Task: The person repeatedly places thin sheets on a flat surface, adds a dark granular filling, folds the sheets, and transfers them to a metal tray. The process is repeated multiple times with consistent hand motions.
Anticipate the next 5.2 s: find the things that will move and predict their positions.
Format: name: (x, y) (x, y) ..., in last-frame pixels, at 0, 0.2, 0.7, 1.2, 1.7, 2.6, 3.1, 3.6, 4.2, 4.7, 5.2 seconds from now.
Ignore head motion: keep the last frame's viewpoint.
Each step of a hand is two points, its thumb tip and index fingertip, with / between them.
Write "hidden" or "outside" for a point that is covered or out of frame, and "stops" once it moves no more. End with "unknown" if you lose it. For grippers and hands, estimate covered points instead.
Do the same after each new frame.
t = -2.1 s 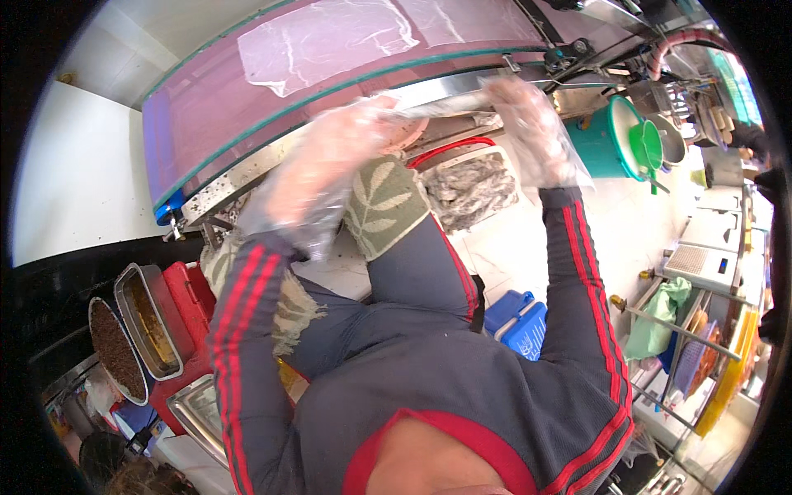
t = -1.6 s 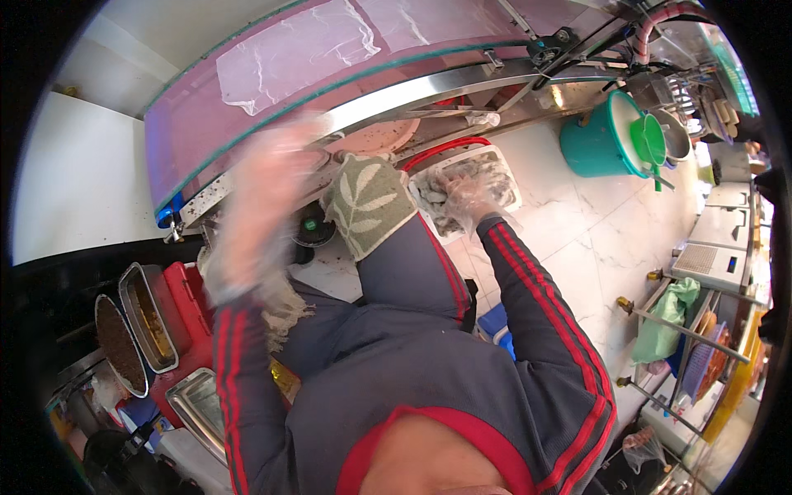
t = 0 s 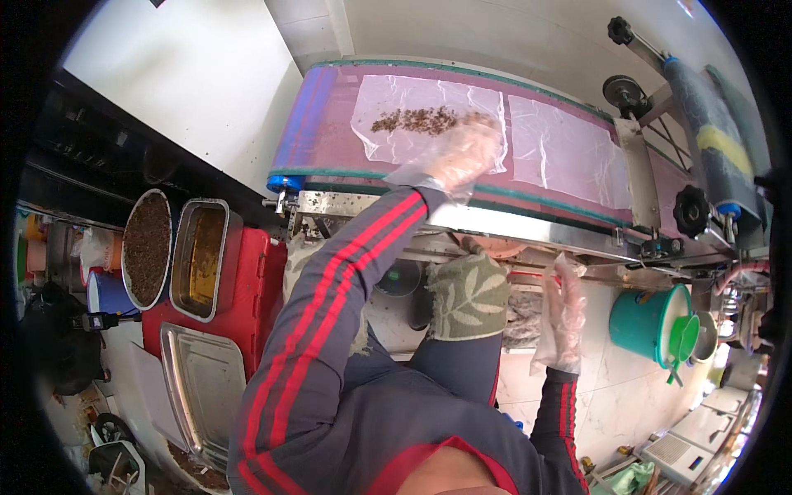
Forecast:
thin white rice sheet: (424, 121) (424, 121) (412, 128) (401, 131) (393, 139) (353, 158) (332, 154) (571, 275) hidden hidden hidden
left hand: (473, 132)/(473, 122) (394, 82)/(397, 77) (383, 78)/(376, 77) (369, 104)/(366, 108) (364, 149)/(364, 143) (279, 173)/(278, 158) (308, 158)/(300, 155) (536, 275)/(541, 265) (172, 189)/(162, 180) (152, 229)/(148, 223) (393, 108)/(382, 103)
right hand: (540, 289)/(555, 260) (533, 192)/(533, 169) (451, 98)/(462, 96) (438, 115)/(444, 107) (437, 153)/(433, 146) (458, 171)/(458, 151) (377, 155)/(376, 154) (601, 288)/(600, 271) (517, 323)/(528, 303) (532, 305)/(544, 277) (531, 298)/(543, 270)

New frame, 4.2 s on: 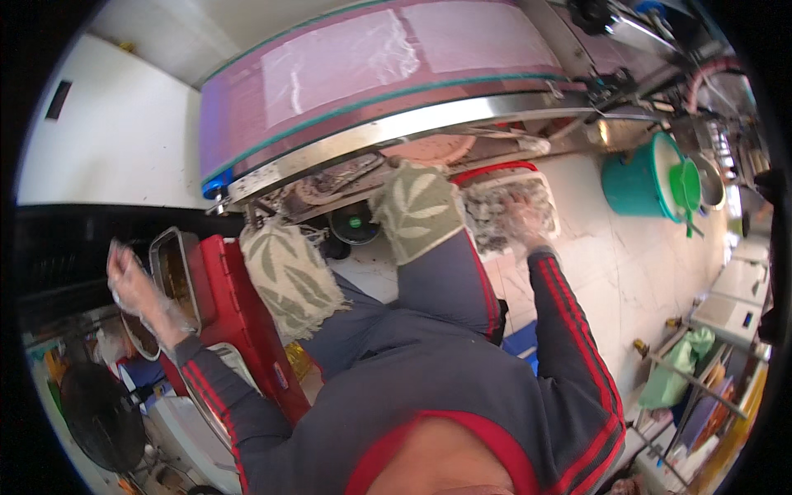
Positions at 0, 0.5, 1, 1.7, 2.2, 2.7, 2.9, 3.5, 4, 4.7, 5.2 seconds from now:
thin white rice sheet: (337, 64) (337, 64) (337, 64) (292, 91) (274, 89) (272, 112) (288, 115) (258, 135) (261, 141) (539, 184) hidden
left hand: (131, 246)/(123, 245) (140, 292)/(137, 290) (270, 83)/(263, 84) (259, 63)/(258, 64) (248, 82)/(251, 94) (254, 121)/(251, 121) (265, 144)/(265, 137) (169, 245)/(173, 246) (245, 152)/(240, 147) (516, 205)/(510, 190) (374, 94)/(374, 83)
right hand: (501, 224)/(503, 200) (503, 198)/(503, 166) (492, 190)/(492, 158) (315, 48)/(321, 34) (303, 65)/(316, 60) (300, 94)/(303, 92) (323, 107)/(317, 104) (347, 100)/(341, 89) (288, 130)/(285, 128) (558, 183)/(561, 164) (499, 210)/(531, 195)

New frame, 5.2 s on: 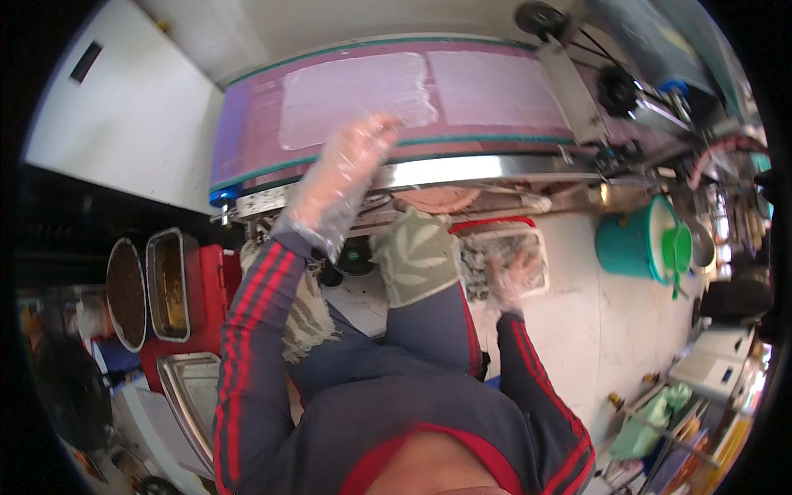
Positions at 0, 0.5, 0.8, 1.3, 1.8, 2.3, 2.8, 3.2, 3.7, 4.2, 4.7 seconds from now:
thin white rice sheet: (356, 97) (353, 107) (349, 110) (329, 129) (333, 128) (290, 141) (314, 133) (307, 135) (392, 100) (348, 105) (366, 110)
thin white rice sheet: (495, 89) (495, 89) (495, 89) (495, 89) (445, 99) (469, 105) (384, 122) (379, 125) (392, 123) (349, 131) (365, 132)
left hand: (391, 137)/(393, 125) (313, 71)/(312, 72) (316, 96)/(301, 101) (303, 147)/(286, 144) (318, 100)/(313, 93) (421, 113)/(424, 96) (305, 119)/(294, 111) (312, 131)/(302, 118) (380, 70)/(379, 64) (162, 253)/(166, 261) (349, 126)/(346, 109)
right hand: (490, 260)/(523, 249) (413, 83)/(414, 57) (392, 81)/(401, 74) (366, 116)/(366, 104) (484, 69)/(500, 63) (512, 92)/(517, 81) (413, 133)/(409, 106) (432, 144)/(426, 115) (439, 123)/(430, 103) (419, 114)/(416, 100) (411, 126)/(408, 103)

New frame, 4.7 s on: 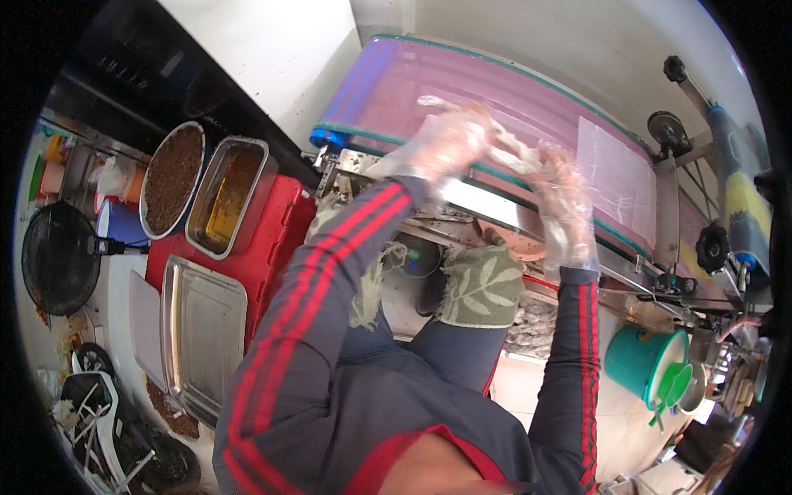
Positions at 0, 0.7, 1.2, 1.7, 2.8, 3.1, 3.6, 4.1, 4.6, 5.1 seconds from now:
thin white rice sheet: (502, 135) (480, 134) (199, 212) hidden hidden hidden hidden hidden hidden hidden
thin white rice sheet: (510, 161) (478, 144) (133, 428) hidden hidden hidden hidden hidden hidden hidden
red cooler box of rolls: (533, 324) (533, 324) (533, 324) (533, 324) (528, 323) (555, 333) (619, 350) stops
blue cooler box: (506, 421) (506, 421) (506, 421) (506, 421) (506, 421) (506, 421) (506, 421) (492, 469) (532, 423) (567, 314)
left hand: (485, 142)/(487, 124) (466, 159)/(456, 139) (178, 291)/(195, 238) (203, 419)/(197, 413) (506, 271)/(495, 271) (533, 288)/(526, 282) (557, 303)/(556, 295) (545, 313)/(544, 306) (541, 129)/(537, 122) (479, 77)/(474, 71)
right hand: (540, 175)/(546, 152) (506, 160)/(506, 140) (497, 166)/(500, 131) (561, 225)/(572, 201) (469, 329)/(473, 336) (498, 335)/(497, 342) (579, 356)/(574, 353) (459, 461)/(459, 461) (529, 433)/(543, 433) (572, 316)/(577, 312)

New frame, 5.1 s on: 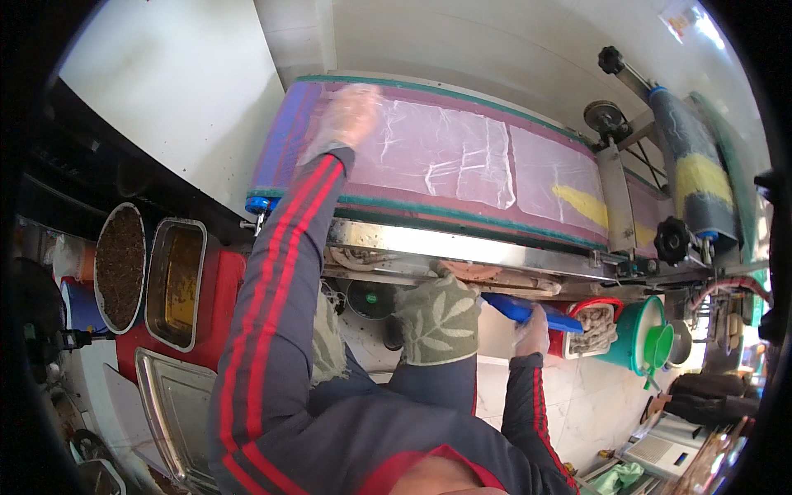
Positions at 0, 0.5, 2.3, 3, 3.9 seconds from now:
thin white rice sheet: (433, 151) (441, 153) (379, 176) (356, 176) (162, 328)
left hand: (382, 104)/(377, 98) (409, 128)/(399, 123) (326, 167)/(312, 144) (185, 232)/(184, 232) (149, 319)/(154, 289)
right hand: (527, 314)/(532, 307) (527, 282)/(528, 276) (526, 276)/(535, 266) (435, 220)/(433, 199) (412, 192)/(406, 164)

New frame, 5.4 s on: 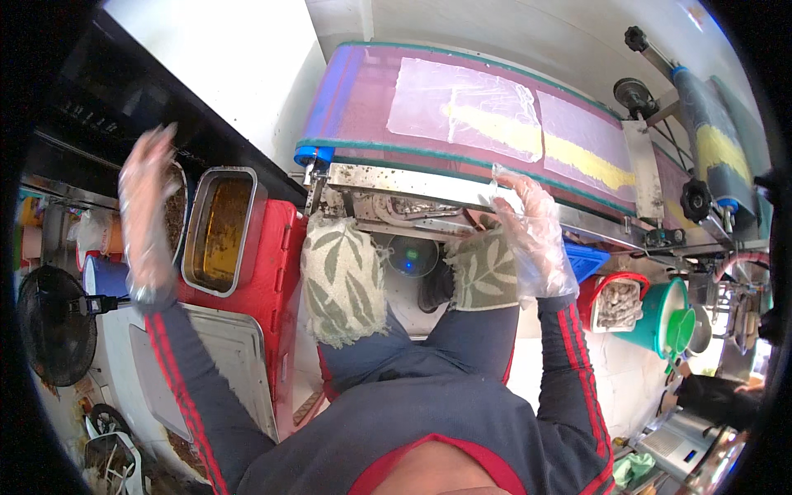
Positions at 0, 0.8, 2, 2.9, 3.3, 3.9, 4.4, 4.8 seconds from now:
rice sheet with yellow egg stripe: (468, 109) (468, 109) (417, 114) (387, 129) (418, 128) (214, 258) (210, 274) (208, 283)
left hand: (165, 145)/(160, 138) (371, 54)/(368, 53) (386, 111)/(385, 102) (252, 168)/(250, 162) (392, 139)/(391, 127) (179, 322)/(179, 289) (161, 257)/(150, 251) (167, 220)/(165, 214)
right hand: (500, 204)/(503, 180) (502, 98)/(506, 87) (455, 125)/(454, 120) (485, 155)/(483, 136) (434, 137)/(430, 117) (241, 237)/(216, 227) (302, 349)/(285, 351) (306, 360)/(281, 358)

